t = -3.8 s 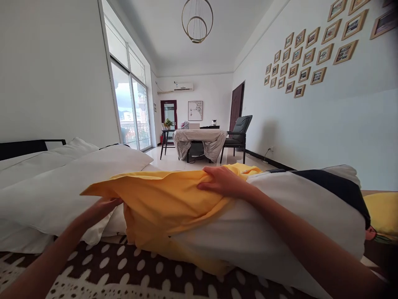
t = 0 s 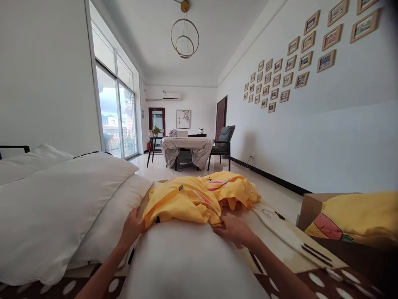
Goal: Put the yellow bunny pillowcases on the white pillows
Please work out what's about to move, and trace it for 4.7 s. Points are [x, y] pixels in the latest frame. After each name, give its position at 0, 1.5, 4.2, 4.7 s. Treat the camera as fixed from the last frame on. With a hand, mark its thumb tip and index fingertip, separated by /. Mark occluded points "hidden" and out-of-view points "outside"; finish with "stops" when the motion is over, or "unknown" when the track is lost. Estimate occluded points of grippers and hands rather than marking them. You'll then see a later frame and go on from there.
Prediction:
yellow bunny pillowcase: [182, 202] [180, 211] [179, 218] [177, 208]
white pillow with navy stripe: [187, 259] [183, 249] stops
left hand: [150, 215]/[147, 206] [155, 252]/[154, 241] [159, 249]/[154, 261] [139, 200]/[142, 211]
right hand: [214, 228]/[217, 223] [229, 245]/[209, 234] [235, 206]/[237, 209] [224, 207]/[226, 213]

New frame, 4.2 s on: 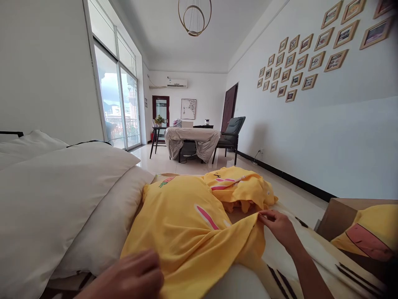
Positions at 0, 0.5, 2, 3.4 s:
yellow bunny pillowcase: [185, 228] [183, 213] [183, 207] [184, 202]
white pillow with navy stripe: [230, 284] [230, 284] [230, 284] [188, 253]
left hand: [159, 285]/outside [136, 202]/[141, 213] [120, 197]/[120, 199] [161, 243]/[167, 223]
right hand: [255, 214]/[256, 216] [240, 213]/[242, 219] [236, 195]/[232, 190] [215, 236]/[207, 218]

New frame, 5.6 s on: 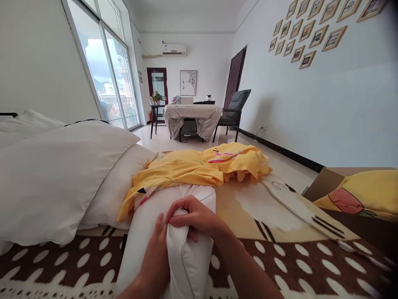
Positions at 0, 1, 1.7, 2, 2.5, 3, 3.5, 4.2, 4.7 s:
white pillow with navy stripe: [174, 233] [177, 229] [206, 205] [193, 210] [187, 213] [188, 215] [192, 216] [199, 205] [204, 217]
right hand: [170, 224]/[166, 223] [224, 184]/[215, 185] [242, 173]/[236, 178] [207, 191]/[204, 200] [194, 198]/[192, 201] [198, 189]/[199, 190] [207, 185]/[207, 186] [218, 252]/[204, 232] [246, 244]/[242, 227]

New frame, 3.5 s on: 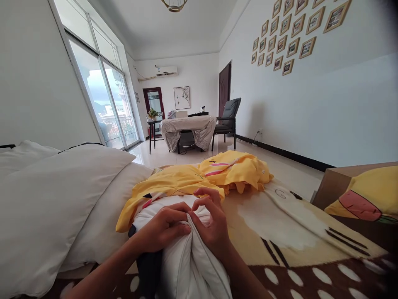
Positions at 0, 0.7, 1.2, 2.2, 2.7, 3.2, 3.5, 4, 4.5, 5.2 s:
yellow bunny pillowcase: [169, 184] [169, 184] [169, 184] [169, 184] [169, 184] [169, 184] [171, 195] [168, 196] [163, 194] [161, 196]
white pillow with navy stripe: [180, 249] [188, 236] [194, 253] [198, 297] [221, 280] [214, 258] [207, 257] [199, 268] [193, 257] [189, 260]
left hand: [192, 228]/[190, 238] [196, 212]/[189, 227] [210, 223]/[204, 236] [181, 217]/[191, 217] unknown
right hand: [194, 210]/[194, 211] [212, 298]/[195, 268] [240, 287]/[236, 261] [230, 294]/outside [212, 225]/[227, 237] [208, 213]/[216, 215] [199, 215]/[205, 218] [189, 230]/[194, 234] [181, 217]/[186, 217] [178, 224]/[181, 224]

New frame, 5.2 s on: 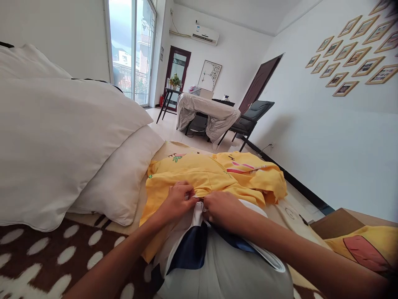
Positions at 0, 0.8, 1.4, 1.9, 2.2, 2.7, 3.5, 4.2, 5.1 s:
yellow bunny pillowcase: [190, 174] [192, 182] [190, 183] [192, 183] [195, 181] [205, 182] [208, 192] [209, 184] [220, 192]
white pillow with navy stripe: [218, 253] [229, 266] [244, 270] [264, 284] [242, 260] [234, 255] [249, 256] [249, 250] [270, 277]
left hand: [197, 198]/[191, 201] [206, 217]/[206, 220] [205, 211]/[206, 219] [208, 212]/[209, 219] [197, 204]/[201, 211] [209, 204]/[210, 214] [170, 252]/[183, 251] [207, 216]/[203, 222] [209, 228]/[216, 229]
right hand: [208, 212]/[209, 212] [220, 216]/[222, 224] [239, 199]/[259, 219] outside/[307, 269] [240, 245]/[229, 220] [217, 225]/[214, 228] [261, 228]/[250, 223] [262, 219]/[255, 215] [284, 266]/[285, 258]

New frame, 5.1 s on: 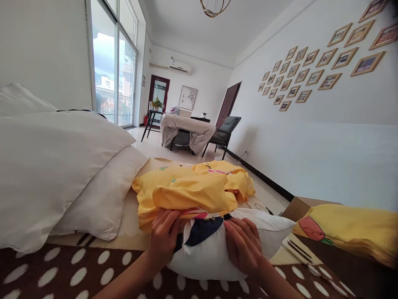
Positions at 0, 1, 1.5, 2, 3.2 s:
yellow bunny pillowcase: [183, 189] [187, 189] [196, 182] [198, 188] [178, 173]
white pillow with navy stripe: [218, 243] [232, 226] [229, 225] [233, 229] [217, 201]
left hand: [177, 217]/[183, 218] [182, 229]/[193, 224] [187, 211]/[192, 203] [182, 209]/[188, 214] [170, 194]/[174, 193]
right hand: [229, 235]/[223, 225] [206, 211]/[216, 210] [217, 207]/[226, 204] [221, 236]/[227, 211] [184, 189]/[196, 190]

